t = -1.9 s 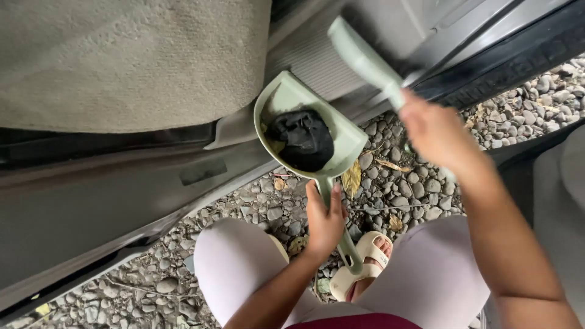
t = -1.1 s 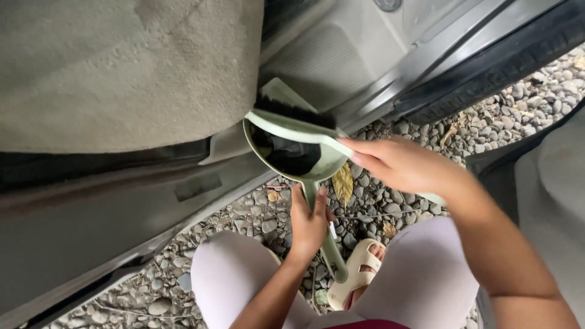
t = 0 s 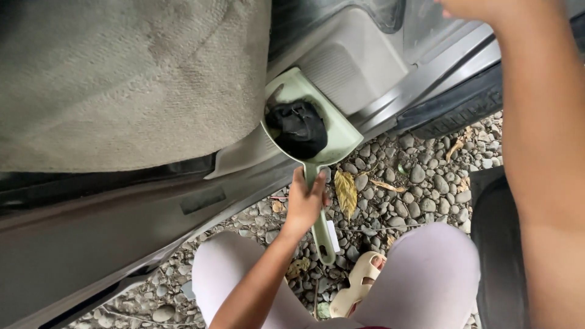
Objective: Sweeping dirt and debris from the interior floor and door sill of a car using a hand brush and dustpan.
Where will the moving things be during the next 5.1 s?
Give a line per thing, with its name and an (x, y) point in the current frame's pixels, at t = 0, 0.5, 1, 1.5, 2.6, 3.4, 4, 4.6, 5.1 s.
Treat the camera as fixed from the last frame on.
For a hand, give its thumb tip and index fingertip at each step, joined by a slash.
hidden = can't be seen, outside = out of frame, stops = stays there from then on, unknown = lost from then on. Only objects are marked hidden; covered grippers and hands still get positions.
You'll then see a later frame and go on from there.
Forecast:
pale green dustpan: (309, 125) (311, 127) (311, 126) (308, 128) (304, 137) (307, 140) (322, 113) (324, 16) outside
pale green hand brush: (377, 91) (340, 113) (333, 80) (377, 52) (328, 104) (363, 110) (402, 84) (375, 5) outside
left hand: (321, 175)/(320, 175) (321, 176)/(322, 178) (323, 175)/(324, 176) (318, 180)/(318, 177) (317, 188)/(318, 189) (322, 193)/(322, 192) (331, 175)/(329, 178) (335, 79)/(331, 89) outside
right hand: (441, 13)/(431, 22) (391, 157)/(380, 133) (378, 122)/(361, 100) (411, 97)/(416, 85) (367, 151)/(358, 120) (411, 164)/(404, 133) (457, 161)/(449, 127) (417, 65)/(409, 46) outside

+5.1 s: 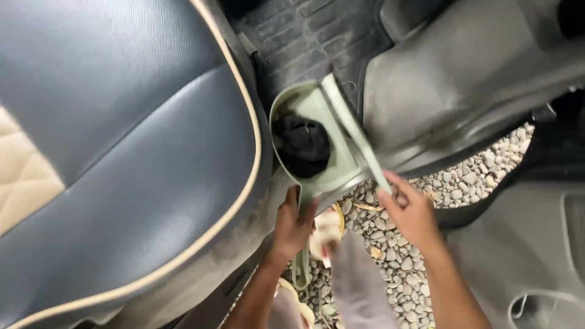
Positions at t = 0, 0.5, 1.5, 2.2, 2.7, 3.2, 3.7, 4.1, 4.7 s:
pale green dustpan: (313, 148) (295, 139) (303, 158) (305, 157) (303, 162) (300, 173) (302, 180) (307, 195) (309, 165)
pale green hand brush: (355, 133) (359, 89) (324, 64) (305, 99) (340, 31) (297, 47) (322, 115) (295, 78) (389, 81)
left hand: (314, 199)/(308, 196) (308, 188)/(306, 190) (320, 201)/(317, 208) (314, 190)/(319, 199) (316, 202)/(324, 211) (312, 211)/(318, 222) (308, 216)/(316, 228) (318, 235)/(325, 243) (316, 211)/(324, 220)
right hand: (380, 194)/(381, 172) (375, 139)/(377, 124) (340, 96)/(339, 86) (336, 127)/(326, 113) (355, 56)/(350, 49) (332, 73)/(319, 58) (367, 131)/(353, 122) (321, 108)/(316, 98) (394, 120)/(395, 125)

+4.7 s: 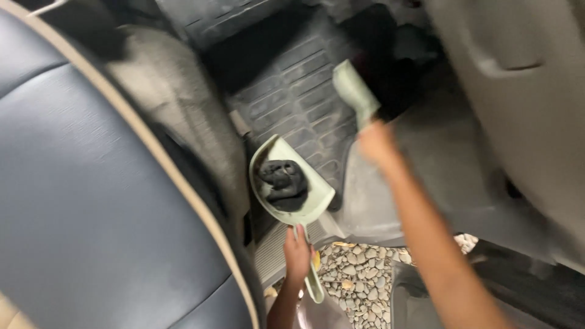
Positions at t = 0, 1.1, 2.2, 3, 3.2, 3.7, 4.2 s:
pale green dustpan: (291, 185) (281, 187) (283, 184) (284, 190) (286, 201) (283, 219) (279, 221)
pale green hand brush: (360, 99) (340, 44) (263, 109) (256, 112) (268, 135) (275, 169) (302, 152)
left hand: (300, 228)/(308, 235) (284, 225)/(290, 236) (284, 220)/(291, 236) (282, 227)/(287, 229) (281, 230)/(287, 234) (279, 243)/(286, 253) (276, 243)/(285, 259)
right hand: (365, 136)/(367, 139) (345, 68)/(341, 69) (303, 143)/(294, 122) (279, 139)/(276, 130) (303, 159)/(296, 148) (308, 205)/(297, 187) (318, 198)/(321, 184)

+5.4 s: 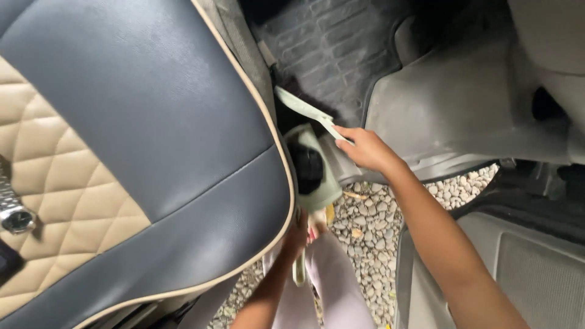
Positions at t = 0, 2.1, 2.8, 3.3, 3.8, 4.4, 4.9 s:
pale green dustpan: (313, 174) (306, 206) (308, 203) (306, 208) (307, 199) stops
pale green hand brush: (311, 111) hidden (327, 145) (351, 145) (327, 196) (329, 187) (328, 193)
left hand: (304, 208)/(307, 225) (331, 229)/(333, 223) (336, 218)/(338, 214) (340, 223)/(343, 219) (343, 204)/(342, 198) (343, 203)/(343, 205) (342, 205)/(337, 221)

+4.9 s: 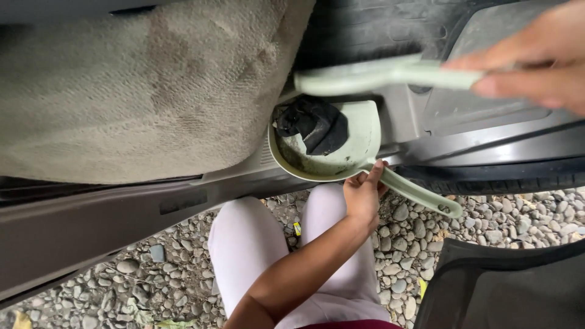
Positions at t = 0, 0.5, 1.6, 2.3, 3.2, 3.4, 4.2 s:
pale green dustpan: (325, 143) (325, 145) (322, 145) (321, 145) (318, 151) stops
pale green hand brush: (388, 75) (386, 83) (378, 87) (384, 41) (386, 59) (375, 75) (359, 93)
left hand: (378, 164)/(362, 186) (378, 165)/(365, 186) (373, 170)/(374, 173) (372, 170)/(373, 171) (366, 181)/(371, 186) (364, 185)/(368, 190) (363, 182)/(365, 184)
right hand: (485, 83)/(436, 66) (475, 89)/(428, 85) (452, 96)/(409, 85) (441, 65)/(409, 50) (482, 69)/(430, 49) (444, 84)/(405, 75) (423, 114)/(390, 97)

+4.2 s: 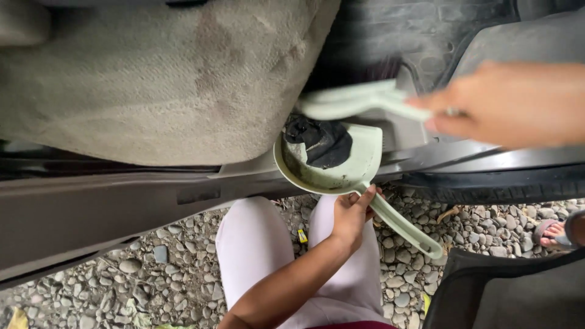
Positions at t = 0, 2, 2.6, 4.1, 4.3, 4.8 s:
pale green hand brush: (375, 96) hidden (466, 37) (441, 53) (398, 56) (393, 59)
left hand: (373, 186)/(375, 189) (376, 186)/(378, 187) (374, 188)/(379, 190) (361, 188)/(363, 188) (360, 188)/(356, 183) (366, 198)/(363, 194)

